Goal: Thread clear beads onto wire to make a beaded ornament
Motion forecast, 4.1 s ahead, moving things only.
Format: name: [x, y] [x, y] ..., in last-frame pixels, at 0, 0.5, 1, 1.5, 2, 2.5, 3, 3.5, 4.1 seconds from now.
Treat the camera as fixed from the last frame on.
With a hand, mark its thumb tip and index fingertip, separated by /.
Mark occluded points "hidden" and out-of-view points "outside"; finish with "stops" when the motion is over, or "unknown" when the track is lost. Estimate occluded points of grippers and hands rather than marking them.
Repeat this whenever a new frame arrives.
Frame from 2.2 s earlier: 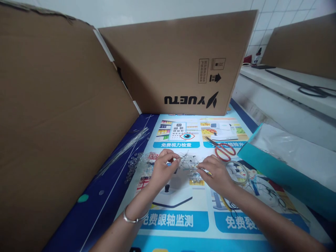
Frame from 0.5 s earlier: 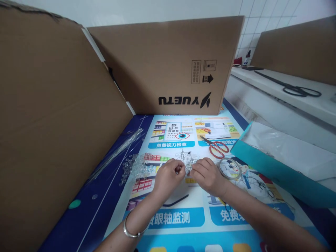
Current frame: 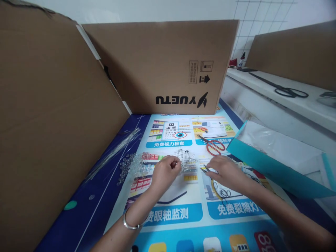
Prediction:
clear beaded wire ornament: [186, 161] [187, 162] [185, 163] [187, 164] [187, 162] [188, 162] [183, 156] [184, 154] [185, 152]
left hand: [177, 163]/[179, 166] [179, 164]/[180, 167] [177, 162]/[177, 164] [179, 164]/[180, 166] [180, 163]/[180, 165] [180, 163]/[181, 164] [180, 161]/[181, 162] [182, 163]/[184, 164] [181, 164]/[187, 162]
right hand: [208, 174]/[207, 170] [218, 182]/[217, 185] [226, 176]/[227, 182] [214, 178]/[212, 178] [214, 196]/[211, 194] [210, 185]/[209, 187] [188, 164]/[186, 161] [189, 161]/[187, 155] [190, 159]/[187, 158]

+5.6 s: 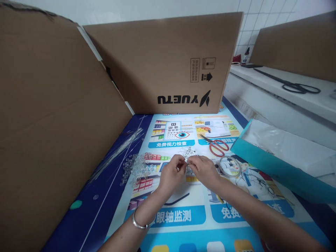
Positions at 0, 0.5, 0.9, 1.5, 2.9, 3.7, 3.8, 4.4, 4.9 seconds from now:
clear beaded wire ornament: [188, 156] [188, 156] [188, 155] [189, 155] [189, 161] [188, 161] [188, 161] [194, 166] [194, 167]
left hand: [184, 165]/[185, 161] [184, 166]/[185, 163] [185, 165]/[186, 163] [185, 165]/[185, 163] [184, 170]/[187, 169] [187, 167]/[186, 170] stops
right hand: [191, 163]/[189, 163] [192, 162]/[189, 162] [192, 162]/[189, 161] [192, 162]/[189, 161] [195, 162]/[194, 160] [196, 164]/[192, 163] [196, 164]/[191, 164] [206, 165]/[202, 169] [201, 173]/[199, 171]

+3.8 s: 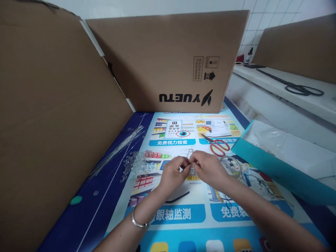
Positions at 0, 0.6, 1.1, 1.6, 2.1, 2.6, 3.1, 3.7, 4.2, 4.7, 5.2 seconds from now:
clear beaded wire ornament: [190, 160] [195, 166] [195, 166] [194, 164] [193, 161] [191, 161] [191, 161] [198, 167] [197, 165] [193, 165] [196, 161]
left hand: [189, 166]/[187, 169] [187, 166]/[186, 171] [188, 168]/[187, 172] [188, 169]/[188, 173] [191, 170]/[192, 174] [192, 172]/[193, 176] [192, 172]/[194, 175] [195, 171]/[194, 174] [191, 171]/[191, 175] [189, 162]/[189, 166] [199, 173]/[196, 177]
right hand: [197, 163]/[193, 163] [207, 165]/[203, 168] [202, 173]/[200, 171] [200, 169]/[197, 169] [200, 169]/[195, 163] [202, 169]/[194, 165] [202, 170]/[196, 163] [205, 167]/[203, 160] [206, 163]/[206, 157] [201, 166]/[200, 160] [209, 159]/[210, 152]

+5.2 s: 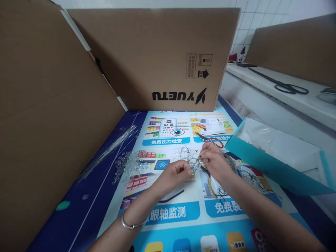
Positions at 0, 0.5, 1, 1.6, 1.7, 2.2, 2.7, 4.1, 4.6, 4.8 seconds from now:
left hand: [193, 171]/[190, 174] [190, 165]/[189, 169] [187, 163]/[191, 160] [194, 169]/[194, 160] [195, 171]/[195, 159] [199, 179]/[199, 159] [189, 166]/[190, 167] [185, 166]/[186, 166] stops
right hand: [203, 156]/[204, 150] [198, 160]/[199, 152] [194, 162]/[196, 157] [196, 162]/[194, 161] [196, 162]/[194, 161] [196, 163]/[192, 158] [192, 165]/[190, 160] [194, 166]/[190, 163] [193, 166]/[188, 163] [192, 167]/[188, 166]

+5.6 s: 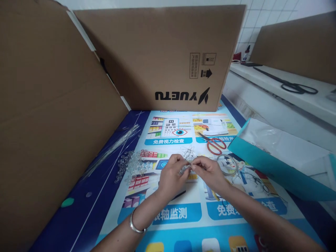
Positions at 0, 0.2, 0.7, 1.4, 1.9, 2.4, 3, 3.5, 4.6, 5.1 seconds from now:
left hand: [188, 168]/[191, 164] [187, 168]/[191, 165] [185, 166]/[186, 165] [190, 167]/[188, 170] [180, 170]/[183, 169] [180, 165]/[185, 160] [183, 163]/[186, 160] [184, 162]/[188, 163] [185, 165]/[188, 166] [185, 165]/[187, 165]
right hand: [194, 166]/[192, 167] [193, 172]/[189, 173] [193, 176]/[189, 175] [191, 180]/[187, 183] [192, 182]/[188, 186] [191, 174]/[187, 175] [194, 168]/[190, 169] [192, 165]/[190, 168] [193, 166]/[192, 169] [196, 166]/[192, 167]

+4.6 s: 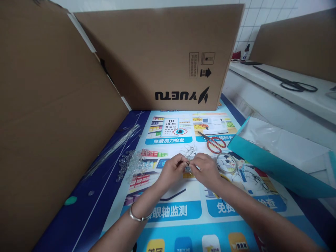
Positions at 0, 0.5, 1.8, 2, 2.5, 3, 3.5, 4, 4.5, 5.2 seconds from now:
clear beaded wire ornament: [190, 157] [190, 159] [190, 160] [190, 159] [192, 160] [192, 157] [194, 159] [194, 163] [192, 166] [194, 162]
left hand: [185, 164]/[188, 164] [185, 164]/[187, 164] [185, 165]/[189, 169] [185, 165]/[189, 167] [183, 167]/[191, 164] [182, 167]/[189, 165] [185, 168]/[192, 166] [185, 169]/[194, 167] [188, 166]/[194, 166] [190, 167]/[192, 170]
right hand: [193, 164]/[192, 168] [196, 164]/[192, 166] [193, 167]/[194, 170] [194, 167]/[192, 169] [198, 169]/[194, 171] [200, 167]/[198, 170] [194, 175]/[192, 176] [195, 169]/[194, 172] [196, 170]/[193, 172] [196, 169]/[197, 174]

